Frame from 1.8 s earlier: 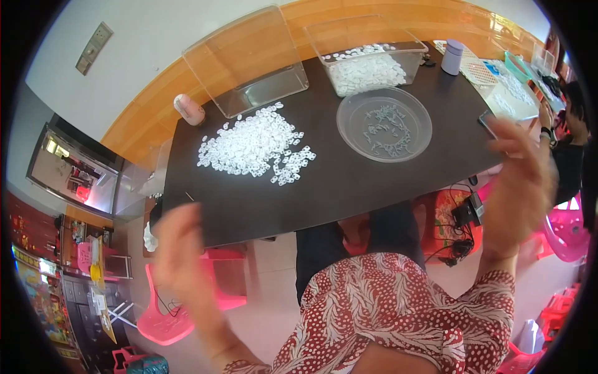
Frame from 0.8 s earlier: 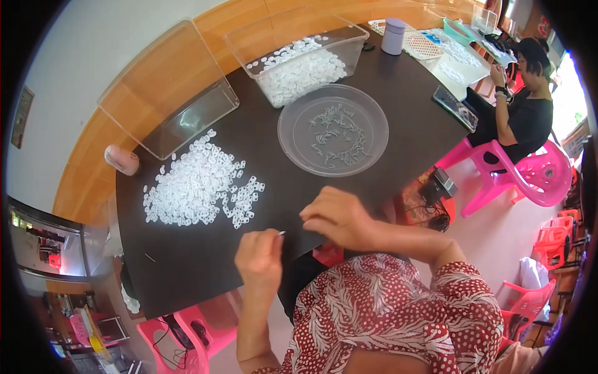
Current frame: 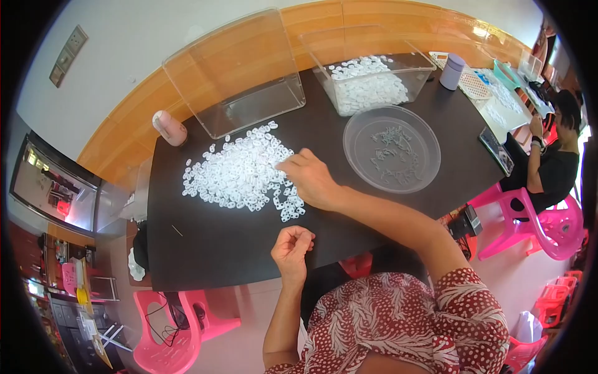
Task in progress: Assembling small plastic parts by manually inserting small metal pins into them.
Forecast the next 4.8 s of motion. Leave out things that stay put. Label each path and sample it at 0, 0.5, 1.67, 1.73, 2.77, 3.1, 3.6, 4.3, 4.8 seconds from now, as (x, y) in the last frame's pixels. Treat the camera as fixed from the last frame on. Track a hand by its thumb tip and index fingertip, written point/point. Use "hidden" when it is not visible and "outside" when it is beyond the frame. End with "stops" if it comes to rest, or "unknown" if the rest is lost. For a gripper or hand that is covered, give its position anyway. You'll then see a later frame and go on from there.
white plastic base piece: hidden hidden hidden hidden hidden hidden hidden (243, 198) (243, 213)
left hand: (307, 231)/(306, 231) (305, 229)/(304, 227) (279, 217)/(278, 216) (277, 216)/(276, 215) (253, 203)/(252, 201) (252, 201)/(251, 199) (248, 198)/(248, 197) (244, 197)/(245, 188) (242, 212)/(243, 207)
right hand: (296, 176)/(283, 170) (316, 157)/(305, 154) (369, 142)/(363, 139) (370, 140)/(365, 137) (317, 120)/(318, 119) (318, 116)/(319, 112) (321, 113)/(322, 113) (298, 138)/(298, 132) (255, 211)/(255, 199)

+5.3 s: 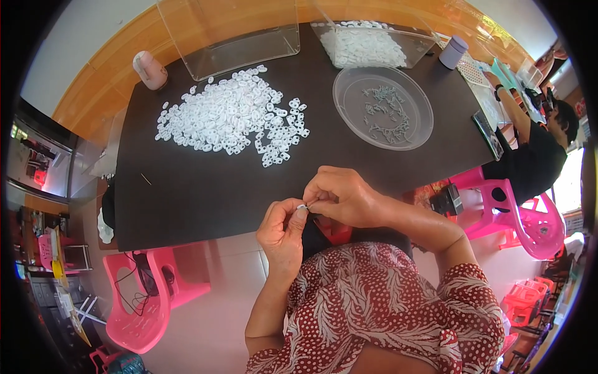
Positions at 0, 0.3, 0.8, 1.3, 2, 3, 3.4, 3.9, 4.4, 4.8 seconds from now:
white plastic base piece: (302, 208) (299, 208) (291, 206) (286, 202) (270, 183) (272, 180) (278, 188) (278, 192) (283, 191) (287, 194)
small metal pin: (307, 207) hidden hidden hidden (275, 179) hidden hidden (281, 186) (287, 186) (292, 189)
white two-hole plastic piece: hidden hidden hidden hidden (293, 101) (281, 177) (291, 184) (297, 183) stops
left hand: (305, 207)/(302, 206) (305, 208)/(301, 209) (291, 207)/(293, 203) (286, 202)/(287, 197) (269, 184)/(268, 174) (272, 180)/(273, 178) (277, 187)/(278, 184) (277, 191)/(277, 188) (281, 191)/(283, 187) (285, 193)/(286, 190)
right hand: (314, 207)/(315, 199) (309, 209)/(309, 202) (300, 203)/(303, 200) (296, 198)/(299, 198) (300, 110)/(296, 107) (291, 178)/(290, 172) (298, 189)/(295, 179) (301, 188)/(297, 180) (303, 184)/(296, 180) (303, 182)/(296, 181)

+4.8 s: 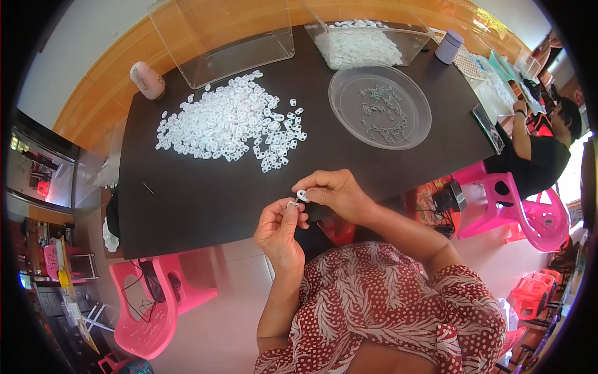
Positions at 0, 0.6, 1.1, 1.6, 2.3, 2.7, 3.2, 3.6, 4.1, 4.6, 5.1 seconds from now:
white plastic base piece: (292, 205) (295, 208) (295, 210) (296, 207) (300, 209) (301, 214) (297, 213) (296, 213) (291, 212) (292, 217) (293, 218)
white two-hole plastic piece: (303, 195) (300, 195) (297, 197) (295, 201) (298, 204) (298, 208) (296, 209) (293, 208) (290, 208) (290, 212) (292, 214)
left hand: (289, 204)/(291, 201) (294, 208)/(292, 202) (294, 210)/(292, 205) (295, 206)/(289, 195) (291, 209)/(288, 196) (293, 215)/(289, 202) (291, 217)/(287, 204) (288, 217)/(284, 204) (285, 216)/(282, 205) (284, 219)/(282, 208) (283, 220)/(283, 211)
right hand: (306, 192)/(300, 191) (306, 192)/(301, 190) (304, 194)/(300, 192) (303, 199)/(299, 196) (307, 213)/(300, 194) (306, 217)/(301, 199) (303, 216)/(297, 200) (300, 215)/(294, 197) (297, 216)/(292, 198) (296, 221)/(292, 200) (296, 223)/(295, 204)

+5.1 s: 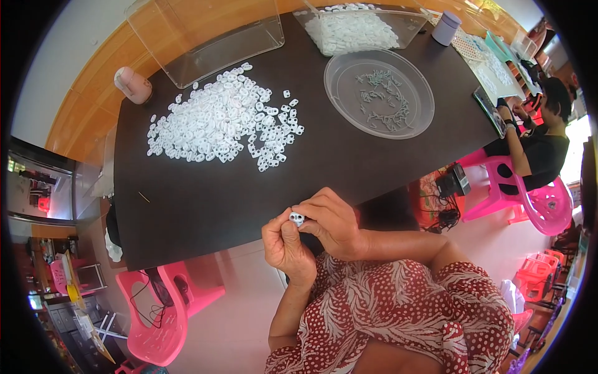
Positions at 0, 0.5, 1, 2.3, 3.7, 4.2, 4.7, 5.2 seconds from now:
white plastic base piece: (298, 222) (300, 223) (297, 226) (297, 217) (303, 214) (300, 211) (295, 214) (290, 211)
white two-hole plastic piece: (296, 217) (297, 217) (293, 219) (291, 206) (297, 175) stops
left hand: (287, 224)/(287, 214) (287, 224)/(287, 215) (288, 227)/(285, 213) (289, 216)/(283, 202) (297, 208)/(285, 195) (291, 210)/(282, 195) (289, 212)/(276, 198) (282, 210)/(270, 197)
right hand: (302, 226)/(299, 208) (301, 227)/(299, 206) (305, 223)/(297, 210) (302, 203)/(298, 198) (305, 204)/(311, 205) (305, 202)/(307, 202) (302, 208)/(300, 204) (297, 215)/(289, 199)

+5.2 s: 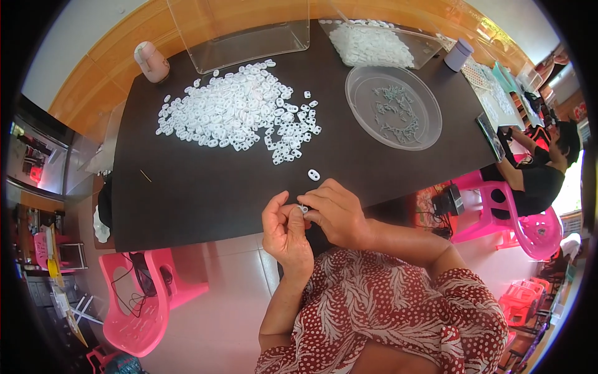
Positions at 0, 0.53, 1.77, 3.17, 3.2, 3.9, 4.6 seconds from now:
white plastic base piece: (304, 209) (302, 210) (298, 208) (322, 201) (321, 202) (317, 203) (321, 199)
small metal pin: hidden hidden (297, 201) (321, 193) (320, 194) hidden hidden
white two-hole plastic piece: (314, 175) (314, 175) (311, 176) (324, 183) (323, 183) (314, 195) (320, 192)
left hand: (296, 207)/(285, 194) (295, 208)/(285, 195) (292, 208)/(280, 195) (314, 197)/(306, 185) (314, 197)/(305, 185) (310, 198)/(301, 187) (312, 198)/(308, 186)
right hand: (308, 214)/(305, 198) (307, 214)/(303, 199) (315, 178)/(317, 172) (330, 177)/(323, 178) (329, 178)/(323, 179) (321, 191)/(315, 188) (326, 203)/(322, 185)

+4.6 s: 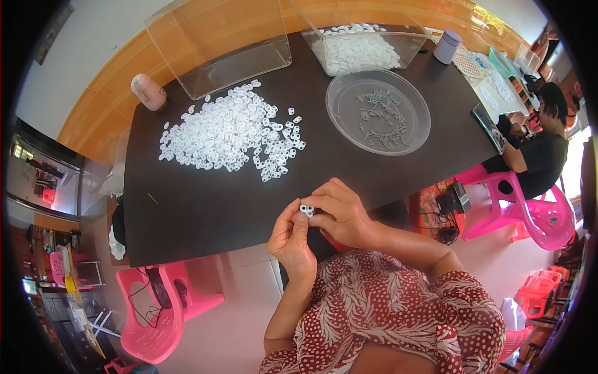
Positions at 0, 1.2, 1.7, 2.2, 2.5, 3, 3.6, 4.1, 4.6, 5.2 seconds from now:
white plastic base piece: (308, 213) (304, 220) (302, 223) (301, 228) (298, 227) (336, 153) hidden hidden hidden hidden
white two-hole plastic piece: (306, 208) (301, 217) (300, 219) (300, 225) (297, 225) (337, 150) hidden hidden hidden hidden
white plastic base piece: hidden hidden hidden hidden hidden hidden hidden hidden (247, 171) (275, 199)
left hand: (300, 213)/(296, 202) (295, 223)/(293, 211) (294, 227)/(291, 213) (294, 233)/(293, 220) (292, 232)/(293, 221) (274, 221)/(264, 205) (262, 206)/(261, 197) (259, 173)/(256, 172) (245, 174)/(242, 175) (276, 199)/(272, 190)
right hand: (314, 216)/(308, 201) (308, 224)/(305, 207) (306, 228)/(303, 209) (304, 231)/(303, 217) (302, 230)/(301, 217) (339, 158)/(341, 144) (350, 55)/(348, 43) (356, 131)/(350, 127) (373, 120)/(372, 118) (336, 112)/(336, 113)

